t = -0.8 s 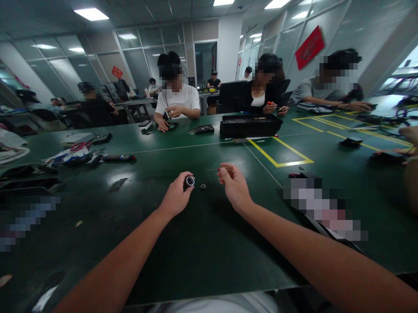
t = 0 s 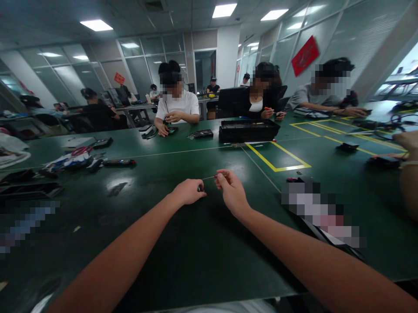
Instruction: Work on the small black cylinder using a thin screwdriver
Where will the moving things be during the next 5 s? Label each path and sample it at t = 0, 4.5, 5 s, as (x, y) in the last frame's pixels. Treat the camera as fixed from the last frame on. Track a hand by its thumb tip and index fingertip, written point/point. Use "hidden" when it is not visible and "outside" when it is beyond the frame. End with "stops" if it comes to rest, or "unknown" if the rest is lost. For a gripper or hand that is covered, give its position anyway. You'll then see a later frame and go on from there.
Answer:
small black cylinder with silver rim: (199, 187) (41, 233) (114, 195)
left hand: (205, 195)/(202, 191) (55, 226)/(55, 215) (117, 192)/(122, 179)

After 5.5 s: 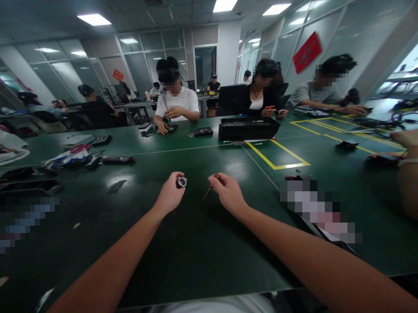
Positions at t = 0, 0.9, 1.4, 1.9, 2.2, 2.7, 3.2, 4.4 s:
small black cylinder with silver rim: (181, 182) (183, 185) (184, 186) (185, 186) (184, 185) (186, 186) stops
thin red-handled screwdriver: (210, 186) (204, 180) (204, 184) (203, 185) (203, 183) (205, 183) (205, 181) (209, 179)
small round metal insert: (182, 182) (187, 183) (188, 185) (188, 185) (187, 184) (190, 184) stops
left hand: (183, 187)/(185, 175) (188, 188)/(189, 177) (188, 190)/(190, 178) (188, 190)/(190, 179) (187, 190)/(189, 179) (191, 190)/(192, 179) stops
right hand: (210, 177)/(209, 183) (208, 180)/(206, 179) (206, 178)/(212, 195) (202, 185)/(213, 196) (205, 185)/(203, 183) (209, 182)/(206, 178) (209, 182)/(208, 180) (214, 173)/(212, 176)

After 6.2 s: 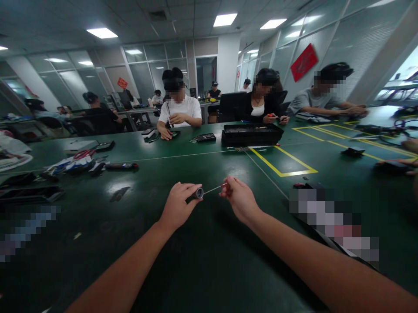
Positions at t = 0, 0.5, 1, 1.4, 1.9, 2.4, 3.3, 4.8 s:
small black cylinder with silver rim: (196, 195) (193, 195) (195, 197) (195, 197) (196, 198) (197, 198) (194, 194) (170, 188)
thin red-handled screwdriver: (221, 185) (218, 185) (215, 188) stops
small round metal insert: (200, 193) (197, 193) (199, 196) (200, 197) (201, 196) (201, 198) (202, 202) hidden
left hand: (199, 198)/(201, 186) (197, 199)/(200, 187) (198, 201)/(201, 189) (198, 202)/(202, 189) (199, 202)/(203, 190) (200, 204)/(203, 191) (198, 199)/(199, 185) (172, 180)/(175, 183)
right hand: (226, 175)/(224, 181) (224, 176)/(221, 181) (218, 183)/(216, 187) (217, 187)/(215, 189) stops

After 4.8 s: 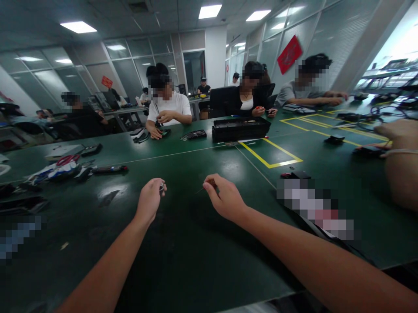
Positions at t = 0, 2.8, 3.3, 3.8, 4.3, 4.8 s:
small black cylinder with silver rim: (160, 189) hidden hidden hidden (170, 184) (184, 193)
thin red-handled screwdriver: (205, 187) (201, 193) (201, 193) (201, 192) (204, 178) (203, 186)
small round metal insert: hidden hidden hidden hidden (171, 185) (188, 192)

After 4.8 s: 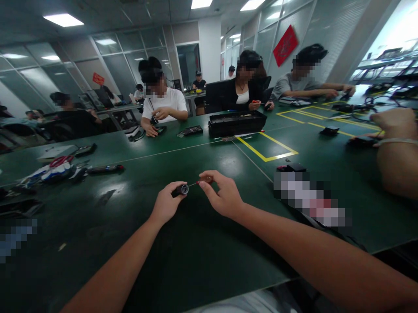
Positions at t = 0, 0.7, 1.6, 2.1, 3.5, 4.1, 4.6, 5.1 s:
right hand: (201, 184)/(198, 179) (201, 182)/(199, 176) (202, 178)/(202, 179) (199, 178)/(207, 185) (200, 183)/(198, 184) (200, 186)/(196, 184) (200, 184)/(199, 185) (198, 188)/(194, 185)

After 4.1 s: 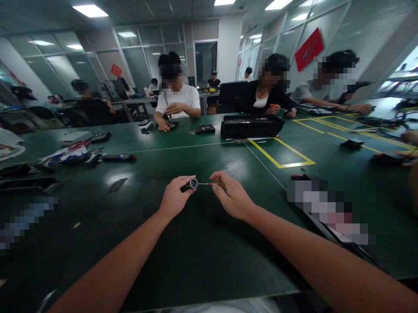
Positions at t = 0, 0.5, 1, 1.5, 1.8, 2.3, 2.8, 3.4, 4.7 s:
right hand: (214, 183)/(209, 181) (213, 181)/(212, 182) (211, 186)/(207, 182) (214, 182)/(213, 180) (216, 177)/(212, 184) (218, 174)/(215, 178) (219, 174)/(214, 182) (219, 176)/(216, 173) (220, 176)/(218, 176)

